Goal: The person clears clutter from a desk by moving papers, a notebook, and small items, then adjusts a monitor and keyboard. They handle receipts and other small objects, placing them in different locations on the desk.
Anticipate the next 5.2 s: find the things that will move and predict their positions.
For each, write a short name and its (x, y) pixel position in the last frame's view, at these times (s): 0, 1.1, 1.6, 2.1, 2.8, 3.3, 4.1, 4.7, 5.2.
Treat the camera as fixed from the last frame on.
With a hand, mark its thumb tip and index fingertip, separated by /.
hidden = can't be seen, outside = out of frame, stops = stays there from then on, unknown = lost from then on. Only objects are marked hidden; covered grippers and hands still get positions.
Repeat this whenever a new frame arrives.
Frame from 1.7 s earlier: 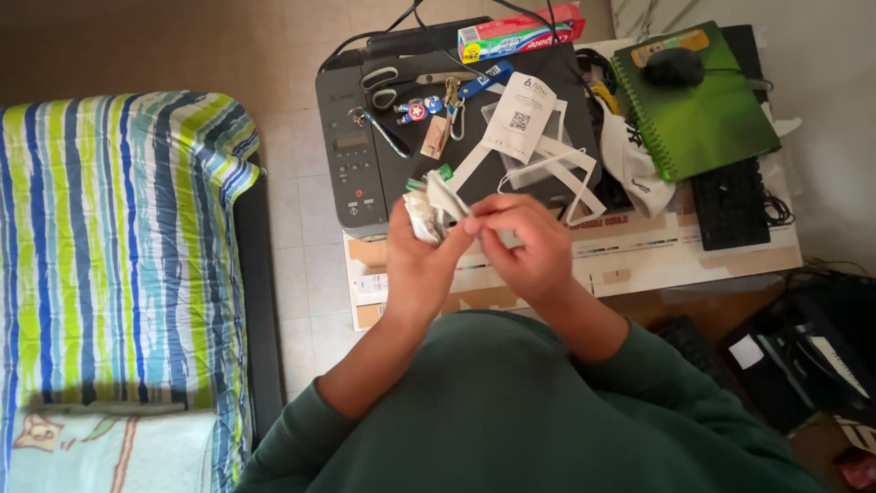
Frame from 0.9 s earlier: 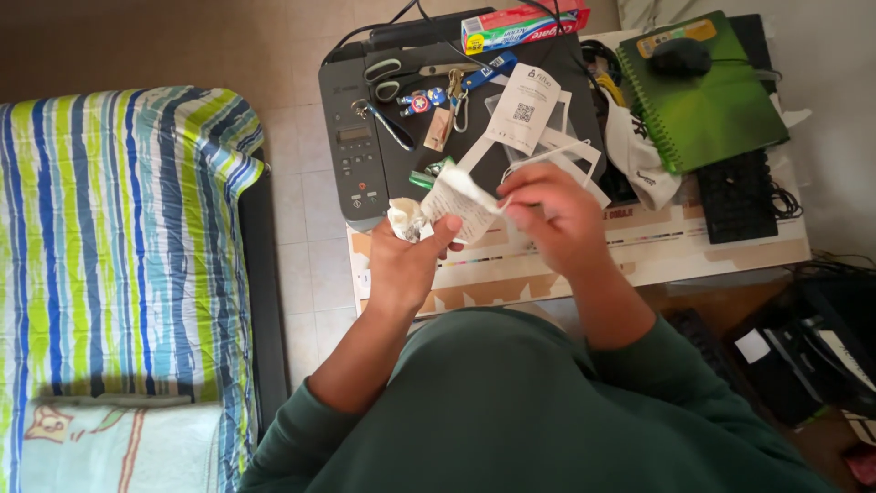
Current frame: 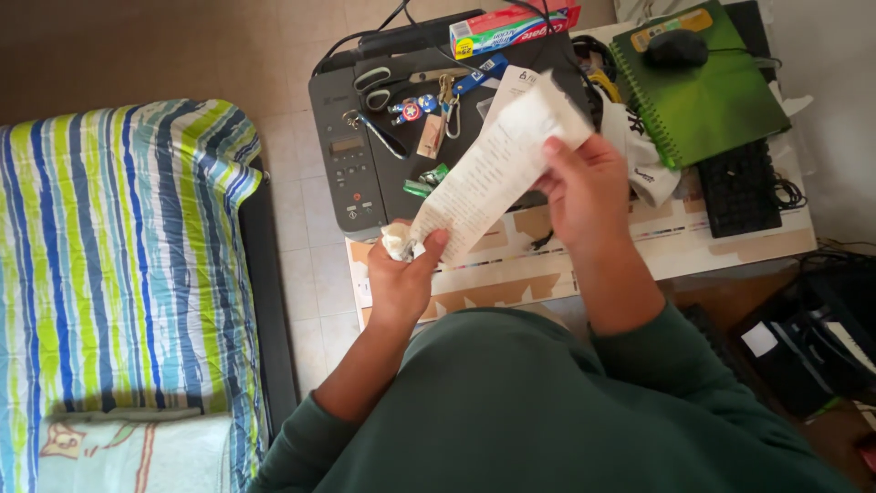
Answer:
long white receipt: (495, 170) (552, 174) (588, 146) (549, 197) (501, 253) stops
crumpled white paper wad: (398, 242) (423, 279) (398, 261) (388, 259) (401, 257) (400, 258) (431, 248) (441, 256) (383, 215)
paper ticket with QR code: (515, 85) (515, 85) (515, 85) (515, 85) (515, 85) (526, 117) (478, 240) (478, 283) (490, 239)
left hand: (444, 235)/(431, 237) (463, 288)/(455, 279) (434, 263)/(431, 267) (423, 257)/(422, 266) (422, 249)/(419, 280) (422, 253)/(421, 278) (456, 265)/(435, 251) (444, 269)/(441, 258) (402, 225)/(402, 224)
right hand: (549, 143)/(558, 134) (644, 84)/(636, 82) (641, 100)/(629, 94) (597, 165)/(601, 158) (542, 215)/(551, 208) (523, 157)/(524, 156) (462, 249)/(477, 203) (457, 258)/(469, 262) (513, 266)/(512, 267)

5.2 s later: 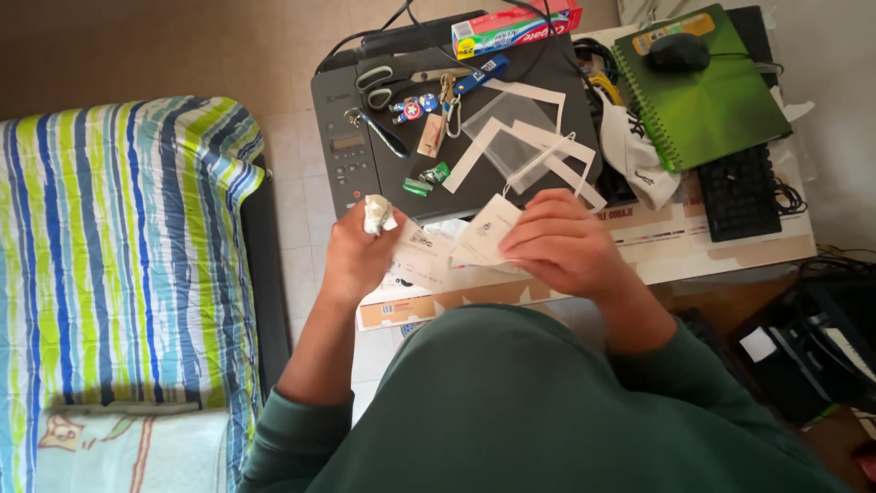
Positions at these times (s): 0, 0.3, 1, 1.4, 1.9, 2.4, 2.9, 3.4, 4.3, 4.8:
crumpled white paper wad: (378, 215) (377, 220) (417, 244) (428, 239) (421, 264) (417, 260) (430, 259) (425, 264) (443, 261) (437, 254)
paper ticket with QR code: (458, 242) (423, 240) (472, 260) (436, 229) (440, 287) hidden hidden hidden hidden hidden
white paper offcut strip: (560, 144) (560, 144) (560, 144) (560, 144) (560, 144) (560, 144) (565, 164) (528, 251) (397, 322) (413, 323)
left hand: (397, 224)/(397, 223) (393, 224)/(393, 218) (448, 243)/(437, 236) (433, 248)/(410, 210) (428, 265)/(440, 237) (436, 260)/(437, 259) (449, 262)/(452, 258) (455, 261)/(453, 264) (427, 260)/(436, 251) (465, 307)/(447, 278)
right hand: (507, 260)/(507, 262) (541, 214)/(528, 220) (478, 251)/(483, 233) (457, 273)/(451, 268) (427, 285)/(444, 251) (566, 183)/(589, 142) (583, 180)/(596, 190) (578, 205)/(570, 217) (448, 298)/(455, 289) (465, 285)/(468, 281)

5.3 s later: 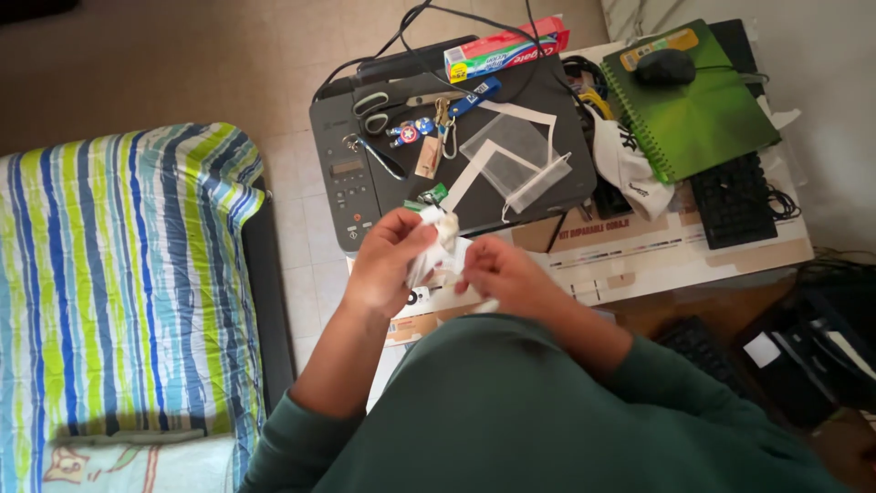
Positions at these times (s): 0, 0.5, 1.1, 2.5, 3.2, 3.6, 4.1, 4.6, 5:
crumpled white paper wad: (445, 230) (456, 244) (456, 240) (469, 260) (475, 256) (458, 293) (425, 261) (406, 250) (422, 220)
white paper offcut strip: (443, 260) (456, 235) (450, 252) (453, 231) (478, 250) hidden hidden hidden hidden
white paper offcut frame: (469, 174) (469, 174) (469, 174) (469, 174) (469, 174) (469, 174) (469, 174) (491, 192) (525, 168)
translucent mesh pouch: (515, 160) (515, 160) (515, 160) (515, 160) (515, 160) (515, 160) (515, 160) (515, 160) (502, 132)
left hand: (433, 227)/(428, 226) (453, 233)/(453, 239) (434, 220)/(431, 237) (458, 247)/(462, 234) (463, 256)/(464, 254) (457, 257)/(466, 241) (444, 258)/(442, 259) (421, 245)/(425, 253) (437, 215)/(438, 238)
right hand: (464, 277)/(465, 262) (463, 246)/(469, 237) (481, 258)/(478, 245) (476, 253)/(486, 221) (472, 259)/(473, 249) (466, 275)/(451, 290) (485, 219)/(481, 196) (484, 211)/(491, 210) (554, 146)/(551, 155)

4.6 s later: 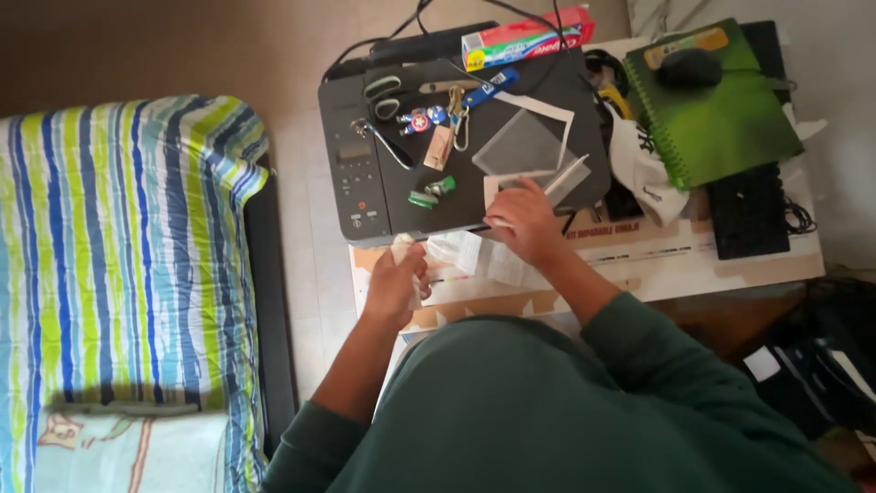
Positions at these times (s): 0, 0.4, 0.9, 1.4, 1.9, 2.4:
crumpled white paper wad: (402, 249) (422, 218) (426, 211) (468, 175) (451, 211) (427, 197)
white paper offcut frame: (495, 192) (533, 169) (615, 50) (599, 109) (547, 200) (497, 195)
translucent mesh pouch: (528, 155) (511, 132) (546, 160) (554, 196) hidden hidden
left hand: (417, 244)/(421, 252) (438, 214)/(437, 237) (458, 214)/(451, 203) (499, 189)/(487, 183) (472, 223)/(470, 220) (417, 179)/(434, 193)
right hand: (482, 214)/(489, 212) (556, 152)/(552, 161) (658, 22)/(636, 25) (632, 51)/(616, 56) (526, 191)/(546, 165) (491, 192)/(484, 208)

